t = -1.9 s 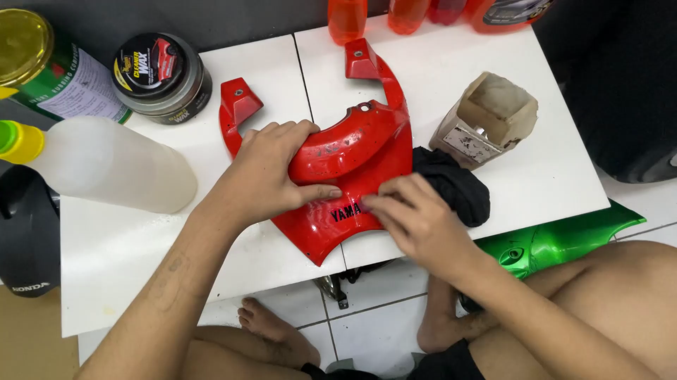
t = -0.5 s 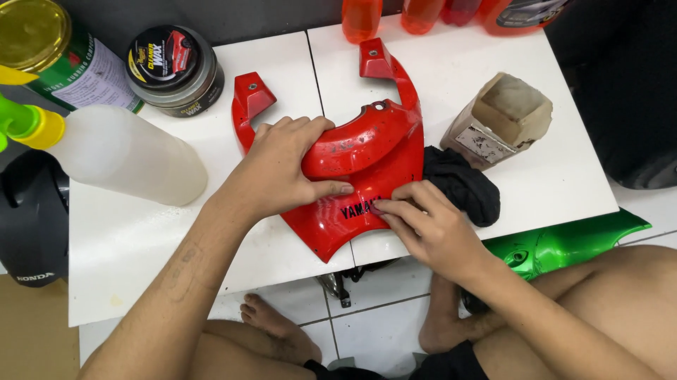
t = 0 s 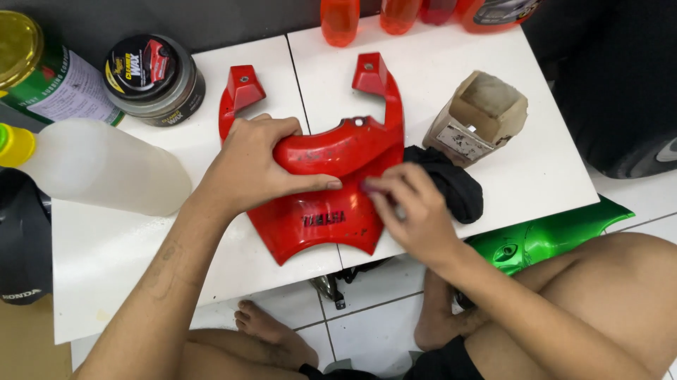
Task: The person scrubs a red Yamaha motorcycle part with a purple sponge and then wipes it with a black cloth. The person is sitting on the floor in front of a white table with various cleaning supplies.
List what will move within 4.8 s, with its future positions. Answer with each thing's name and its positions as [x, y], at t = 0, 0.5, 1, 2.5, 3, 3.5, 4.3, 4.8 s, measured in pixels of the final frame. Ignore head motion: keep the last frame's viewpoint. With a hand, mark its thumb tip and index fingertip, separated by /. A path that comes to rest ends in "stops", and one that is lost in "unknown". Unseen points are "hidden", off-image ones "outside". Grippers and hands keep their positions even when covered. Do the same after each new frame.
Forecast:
red Yamaha motorcycle fairing: [317, 164] [309, 172] [301, 177] [303, 209] [303, 212] [303, 208] [300, 202] [298, 202]
small purple sponge: [369, 186] [373, 184] [377, 182] [397, 181] [370, 190] [360, 195] [370, 215] [382, 212]
left hand: [332, 190]/[299, 157] [325, 188]/[305, 139] [339, 196]/[309, 152] [341, 234]/[305, 192] [342, 234]/[306, 190] [343, 229]/[302, 186] [337, 222]/[305, 176] [320, 231]/[296, 174]
right hand: [373, 190]/[368, 184] [376, 189]/[373, 181] [374, 185]/[375, 181] [390, 181]/[382, 177] [365, 186]/[359, 183] [358, 199]/[355, 190] [366, 222]/[372, 216] [381, 219]/[385, 208]

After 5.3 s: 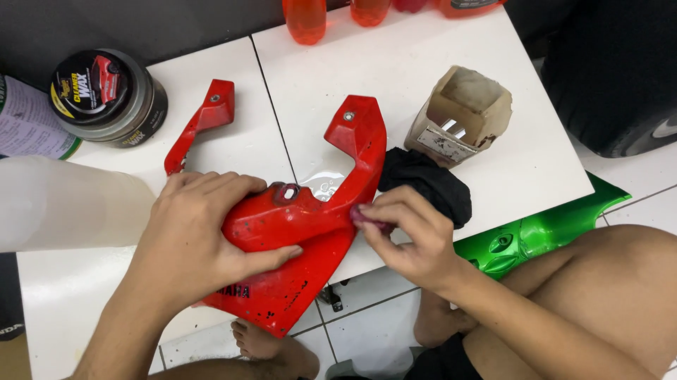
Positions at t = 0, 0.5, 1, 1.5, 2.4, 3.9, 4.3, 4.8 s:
red Yamaha motorcycle fairing: [267, 227] [260, 239] [260, 246] [264, 243] [281, 219] [284, 199] [294, 190] [293, 192]
small purple sponge: [366, 216] [352, 213] [353, 208] [341, 226] [359, 178] [346, 170] [331, 166] [319, 191]
left hand: [295, 254]/[264, 195] [292, 266]/[269, 220] [284, 279]/[271, 227] [301, 266]/[264, 228] [315, 251]/[297, 168] [302, 241]/[277, 167] [311, 229]/[288, 156] [306, 237]/[291, 158]
right hand: [361, 221]/[366, 211] [358, 218]/[350, 207] [361, 209]/[352, 203] [339, 229]/[332, 219] [351, 176]/[347, 170] [339, 170]/[335, 161] [332, 167]/[322, 161] [323, 189]/[313, 183]

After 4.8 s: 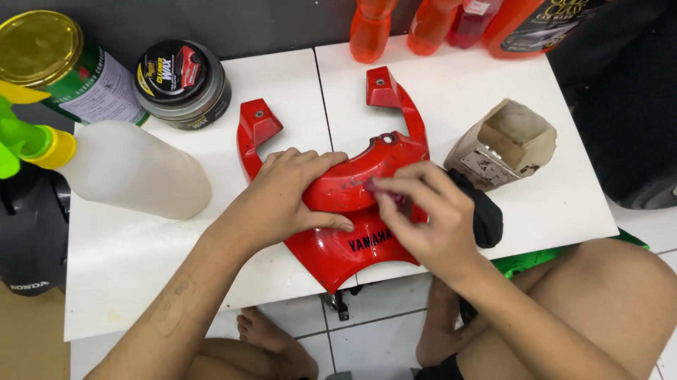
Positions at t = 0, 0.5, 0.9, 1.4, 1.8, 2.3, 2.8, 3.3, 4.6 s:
small purple sponge: [381, 190] [359, 197] [368, 181] [363, 180] [376, 184] [359, 195] [356, 193] [356, 179] [333, 166]
left hand: [356, 232]/[347, 159] [354, 229]/[347, 156] [352, 230]/[344, 157] [353, 226]/[345, 155] [343, 226]/[346, 160] [340, 228]/[344, 156] [320, 219]/[323, 162] [319, 223]/[325, 159] [337, 171]/[335, 155]
right hand: [384, 188]/[376, 182] [369, 201]/[358, 193] [382, 188]/[369, 177] [377, 185]/[366, 177] [384, 187]/[376, 179] [362, 197]/[355, 190] [365, 193]/[362, 189] [363, 181]/[362, 168] [347, 200]/[352, 150]

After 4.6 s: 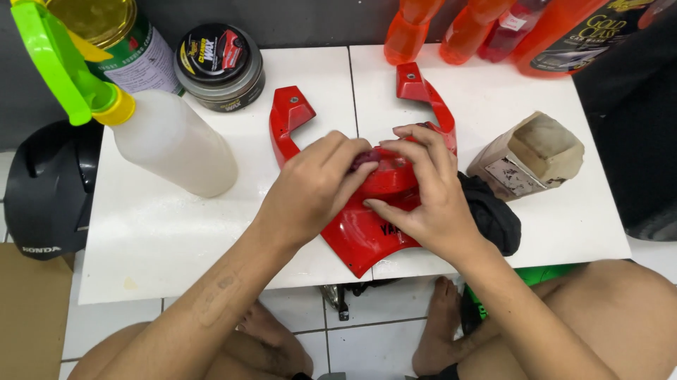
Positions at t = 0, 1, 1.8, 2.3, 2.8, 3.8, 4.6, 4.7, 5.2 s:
red Yamaha motorcycle fairing: [376, 179] [371, 186] [365, 188] [364, 190] [365, 188] [376, 189] stops
small purple sponge: [366, 159] [336, 171] [324, 186] [351, 173] [385, 174] [406, 197] [386, 197] [367, 208] [325, 224]
left hand: [369, 165]/[369, 149] [345, 168]/[334, 168] [335, 185]/[321, 189] [356, 178]/[356, 162] [397, 195]/[385, 160] [332, 230]/[333, 177] [303, 225]/[301, 180] [297, 219]/[308, 185] [306, 231]/[310, 182]
right hand: [372, 195]/[386, 146] [372, 203]/[380, 149] [365, 208]/[379, 154] [364, 210]/[383, 152] [371, 202]/[384, 146] [403, 197]/[411, 186] [378, 197]/[387, 187] [365, 207]/[366, 198] [334, 219]/[325, 210]

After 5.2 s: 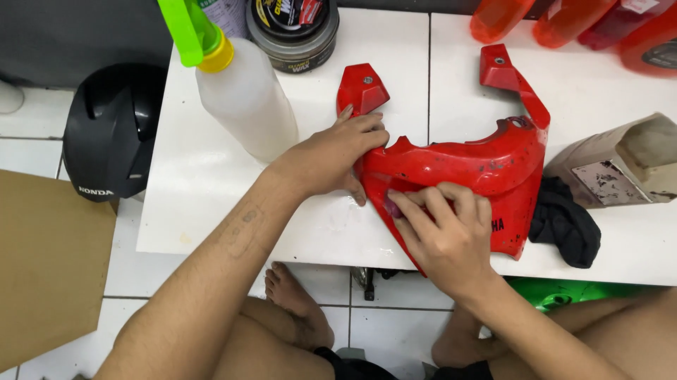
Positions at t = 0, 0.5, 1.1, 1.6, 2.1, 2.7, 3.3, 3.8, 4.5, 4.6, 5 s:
red Yamaha motorcycle fairing: [444, 174] [450, 179] [453, 178] [454, 177] [453, 177] [455, 177] [451, 175] [462, 176] [461, 173] [458, 171] [451, 173]
small purple sponge: [395, 205] [402, 207] [446, 228] [445, 229] [404, 197] [434, 222] [507, 219] [503, 224] [501, 223] [489, 232] [516, 216]
left hand: [363, 208]/[375, 158] [388, 224]/[390, 155] [389, 223]/[389, 151] [392, 223]/[390, 151] [388, 224]/[390, 149] [387, 222]/[387, 150] [398, 198]/[387, 152] [456, 215]/[446, 146] [473, 206]/[451, 137] [469, 204]/[451, 135] [456, 207]/[447, 137]
right hand: [404, 201]/[396, 191] [410, 207]/[403, 198] [438, 230]/[450, 219] [446, 230]/[449, 221] [407, 193]/[404, 189] [432, 225]/[439, 213] [502, 220]/[510, 210] [496, 227]/[506, 221] [491, 228]/[497, 218] [480, 238]/[488, 227] [508, 218]/[512, 208]

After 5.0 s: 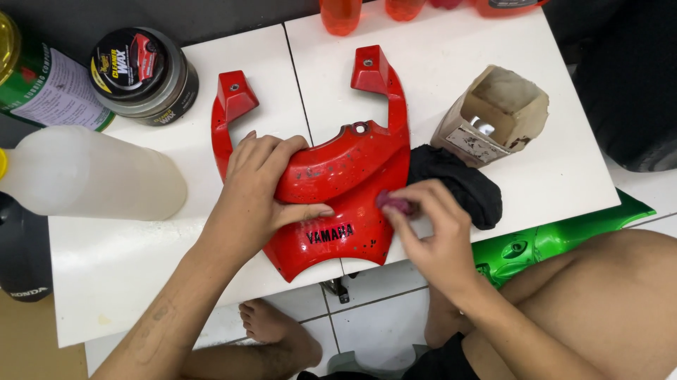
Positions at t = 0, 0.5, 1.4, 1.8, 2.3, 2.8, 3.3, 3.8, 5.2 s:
small purple sponge: [395, 204] [405, 170] [387, 183] [369, 180] [338, 194] [329, 194] [300, 173] [293, 181] [312, 187]
left hand: [334, 213]/[306, 148] [332, 210]/[308, 148] [336, 214]/[310, 151] [337, 216]/[311, 152] [336, 219]/[307, 157] [339, 246]/[310, 138] [295, 174]/[286, 174] [294, 186]/[283, 192] [304, 199]/[300, 196]
right hand: [389, 208]/[388, 197] [402, 173]/[407, 167] [381, 183]/[384, 183] [363, 180]/[361, 171] [333, 199]/[331, 185] [340, 200]/[350, 170] [318, 211]/[325, 151] stops

